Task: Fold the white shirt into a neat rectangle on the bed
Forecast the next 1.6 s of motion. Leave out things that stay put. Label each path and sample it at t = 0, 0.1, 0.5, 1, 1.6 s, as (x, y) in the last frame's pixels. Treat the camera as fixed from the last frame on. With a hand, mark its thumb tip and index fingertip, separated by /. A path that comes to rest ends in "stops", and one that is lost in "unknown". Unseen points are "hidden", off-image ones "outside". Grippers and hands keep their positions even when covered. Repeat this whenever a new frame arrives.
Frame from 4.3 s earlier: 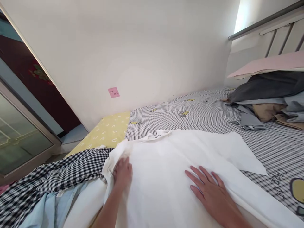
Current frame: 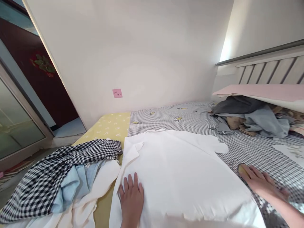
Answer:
left hand: (136, 185)/(135, 174) (136, 185)/(134, 173) (137, 184)/(133, 174) (149, 170)/(156, 189) (149, 174)/(153, 190)
right hand: (272, 162)/(255, 153) (246, 156)/(239, 151) (183, 183)/(179, 187) (197, 166)/(196, 186) (193, 171)/(196, 187)

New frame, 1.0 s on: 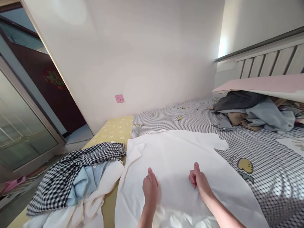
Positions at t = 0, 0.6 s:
right hand: (194, 163)/(194, 182) (190, 168)/(194, 183)

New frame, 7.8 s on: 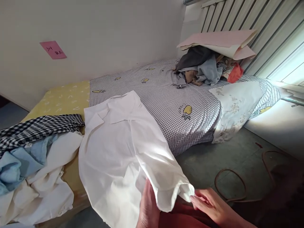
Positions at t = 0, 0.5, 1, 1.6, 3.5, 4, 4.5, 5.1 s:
white shirt: (126, 155) (126, 156) (133, 158) (134, 157) (118, 137) (118, 137) (118, 137) (118, 130)
right hand: (188, 194)/(199, 207) (175, 178)/(173, 177) (190, 171)/(189, 170) (193, 158)/(193, 156) (130, 121)/(132, 116) (127, 113)/(127, 109) stops

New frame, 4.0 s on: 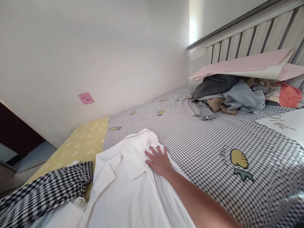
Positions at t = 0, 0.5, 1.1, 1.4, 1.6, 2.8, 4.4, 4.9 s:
white shirt: (133, 193) (133, 193) (134, 180) (135, 176) (135, 175) (144, 187) (144, 187) (150, 198)
right hand: (146, 161)/(146, 153) (146, 161)/(146, 154) (146, 159)/(146, 153) (146, 160)/(146, 153) (147, 159)/(146, 152) (151, 154)/(151, 147) (151, 190)/(146, 178) (151, 188)/(146, 177)

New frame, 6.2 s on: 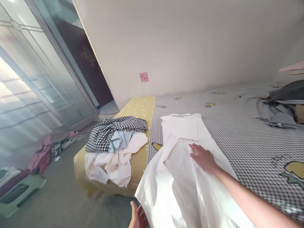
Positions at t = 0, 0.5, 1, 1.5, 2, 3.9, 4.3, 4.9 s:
white shirt: (183, 171) (189, 178) (199, 188) (199, 185) (202, 188) (200, 183) (200, 183) (199, 181)
right hand: (192, 153)/(188, 146) (210, 208)/(190, 194) (198, 207)/(191, 203) (194, 223)/(190, 215) (196, 227)/(193, 223) (228, 207)/(220, 200) outside outside

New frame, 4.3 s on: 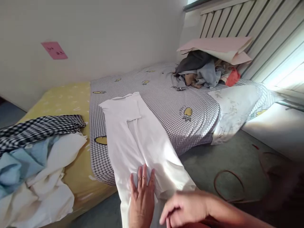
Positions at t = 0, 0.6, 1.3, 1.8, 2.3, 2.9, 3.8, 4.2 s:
white shirt: (140, 155) (142, 155) (144, 158) (145, 161) (145, 161) (145, 161) (136, 135) (135, 133)
left hand: (153, 187)/(155, 171) (154, 185)/(155, 170) (158, 182)/(157, 175) unknown
right hand: (168, 221)/(163, 222) (179, 176)/(174, 172) unknown

